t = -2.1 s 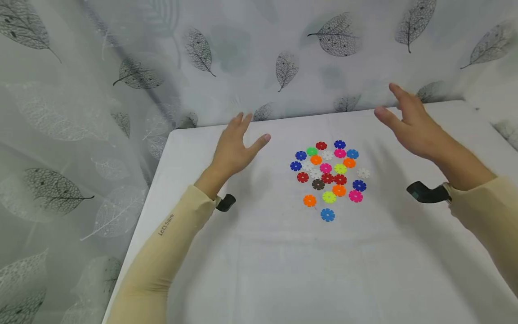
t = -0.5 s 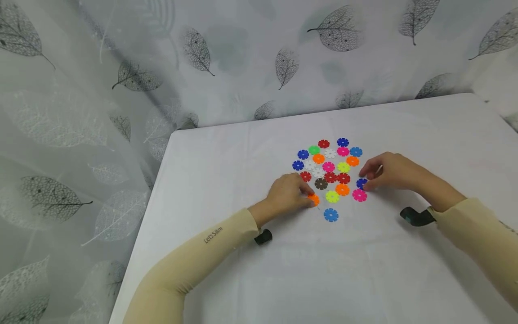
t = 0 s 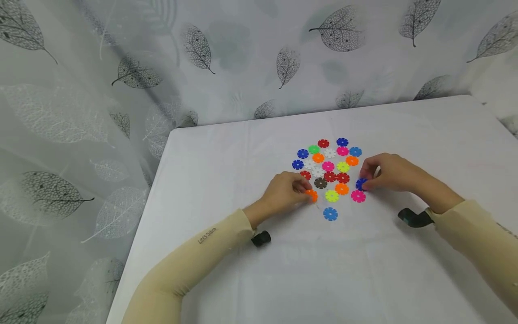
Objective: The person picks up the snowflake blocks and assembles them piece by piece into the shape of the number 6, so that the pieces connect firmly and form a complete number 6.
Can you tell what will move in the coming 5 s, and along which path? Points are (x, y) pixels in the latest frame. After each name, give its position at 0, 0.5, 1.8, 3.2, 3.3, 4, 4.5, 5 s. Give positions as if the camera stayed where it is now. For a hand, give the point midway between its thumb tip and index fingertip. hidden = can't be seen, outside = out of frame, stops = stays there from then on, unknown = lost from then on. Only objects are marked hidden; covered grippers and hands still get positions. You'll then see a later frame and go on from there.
orange snowflake block: (312, 195) (307, 181) (307, 178) (299, 187) (295, 182) (286, 168) stops
dark blue snowflake block: (361, 184) (339, 177) (315, 168) (309, 173) (305, 173) (296, 164) stops
left hand: (314, 194) (307, 178) (309, 174) (311, 179) (309, 176) (300, 164) stops
right hand: (364, 184) (343, 178) (319, 168) (316, 171) (322, 158) (367, 125) (368, 156) (367, 172)

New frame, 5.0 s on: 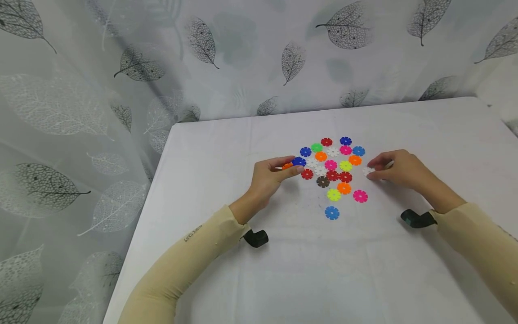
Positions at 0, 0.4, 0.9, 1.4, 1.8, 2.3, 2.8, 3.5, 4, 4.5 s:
orange snowflake block: (287, 167) (289, 167) (292, 171) (297, 175) (297, 175) (298, 176) (295, 174) (296, 182) stops
dark blue snowflake block: (298, 162) (300, 163) (301, 164) (304, 169) (305, 169) (307, 171) (302, 166) (302, 173) stops
white snowflake block: (369, 171) (362, 172) (331, 167) (317, 159) (315, 159) (313, 160) (310, 159) (307, 164) (306, 165) (301, 165)
left hand: (302, 162) (302, 164) (304, 167) (307, 172) (309, 173) (310, 173) (307, 169) (307, 174) (310, 170) (304, 166)
right hand: (371, 172) (366, 171) (336, 169) (323, 157) (321, 158) (321, 160) (316, 159) (313, 164) (312, 164) (330, 144)

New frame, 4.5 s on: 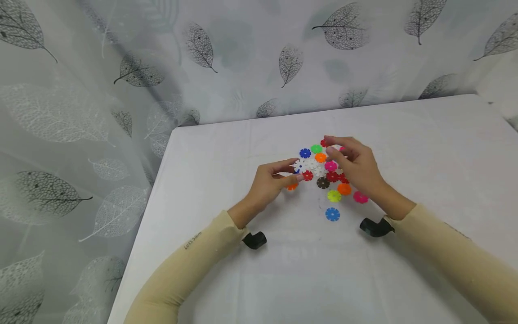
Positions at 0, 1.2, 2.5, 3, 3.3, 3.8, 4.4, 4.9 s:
light blue snowflake block: hidden (357, 151) (336, 155) (316, 159) (313, 160) (312, 161) (311, 163) (309, 166)
left hand: (303, 167) (293, 161) (298, 164) (301, 165) (301, 166) (302, 166) (301, 169) (302, 172)
right hand: (328, 145) (362, 148) (342, 155) (323, 159) (320, 161) (319, 162) (317, 165) (317, 169)

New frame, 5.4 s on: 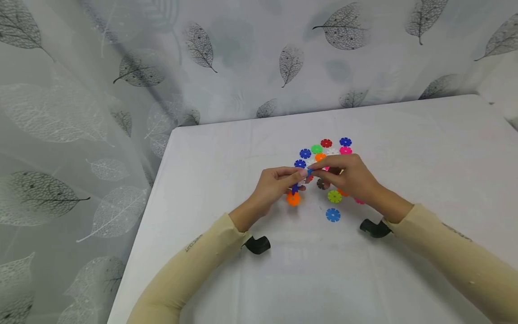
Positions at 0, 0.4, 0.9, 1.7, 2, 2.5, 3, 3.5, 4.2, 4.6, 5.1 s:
orange snowflake block: (294, 199) (291, 198) (299, 199) (299, 195) (301, 194) (300, 195) (299, 199) (301, 204) (299, 200) (298, 200) (311, 201)
dark blue snowflake block: (295, 188) (291, 188) (295, 189) (295, 187) (297, 186) (298, 188) (297, 191) (300, 195) (299, 191) (298, 192) (305, 191)
light blue snowflake block: (309, 171) (304, 170) (299, 169) (297, 167) (297, 167) (299, 168) (302, 171) (305, 175) (304, 172) (303, 172) hidden
yellow snowflake block: (345, 167) (345, 167) (345, 167) (345, 167) (345, 167) (339, 169) (317, 168) (313, 165) (309, 163) (308, 165) (304, 163)
left hand: (309, 173) (305, 170) (301, 168) (300, 168) (302, 167) (304, 170) (307, 172) (310, 177) (310, 172) (309, 171) (306, 166)
right hand: (316, 173) (323, 153) (360, 124) (350, 165) (350, 168) (342, 167) (324, 164) (320, 161) (317, 164) (316, 165) (321, 157)

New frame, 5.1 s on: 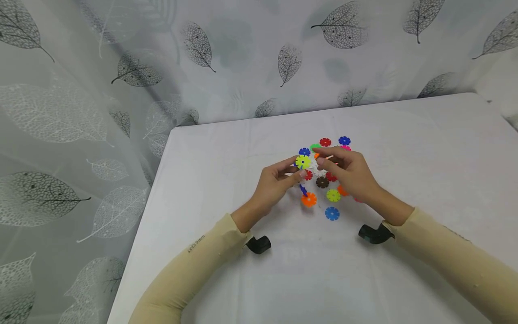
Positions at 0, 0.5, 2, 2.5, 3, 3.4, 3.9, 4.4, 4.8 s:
orange snowflake block: (309, 200) (310, 197) (313, 199) (314, 202) (313, 204) (313, 204) (314, 204) (311, 208) (310, 210)
orange snowflake block: (357, 162) (357, 162) (350, 164) (326, 161) (316, 158) (316, 159) (315, 158) (313, 162) (315, 165)
right hand: (320, 156) (353, 141) (354, 162) (334, 162) (323, 159) (322, 160) (321, 159) (320, 164) (322, 167)

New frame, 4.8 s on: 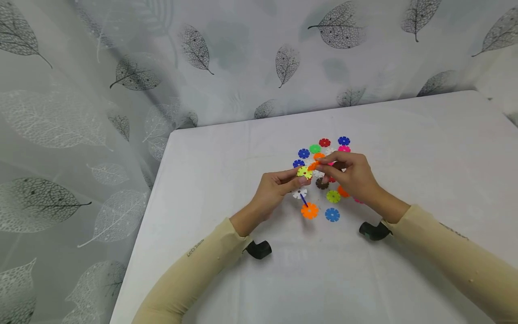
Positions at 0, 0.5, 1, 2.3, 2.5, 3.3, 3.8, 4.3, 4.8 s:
orange snowflake block: (309, 212) (309, 212) (312, 212) (330, 189) (332, 191) (339, 204) (337, 209) stops
dark blue snowflake block: (303, 201) (304, 202) (306, 201) (318, 189) (319, 191) (325, 201) (324, 205) stops
white snowflake block: (299, 193) (301, 195) (302, 194) (308, 187) (309, 190) (315, 199) (313, 202) stops
light blue snowflake block: hidden hidden hidden (301, 182) (302, 183) (308, 191) stops
yellow snowflake block: (304, 173) (305, 173) (306, 171) (295, 174) (296, 175) (303, 182) stops
orange snowflake block: (313, 167) (314, 166) (315, 165) (293, 161) (294, 163) (302, 168) stops
left hand: (306, 175) (308, 175) (308, 174) (297, 162) (298, 164) (305, 172) stops
right hand: (321, 168) (321, 167) (321, 167) (356, 127) (350, 134) (333, 168) stops

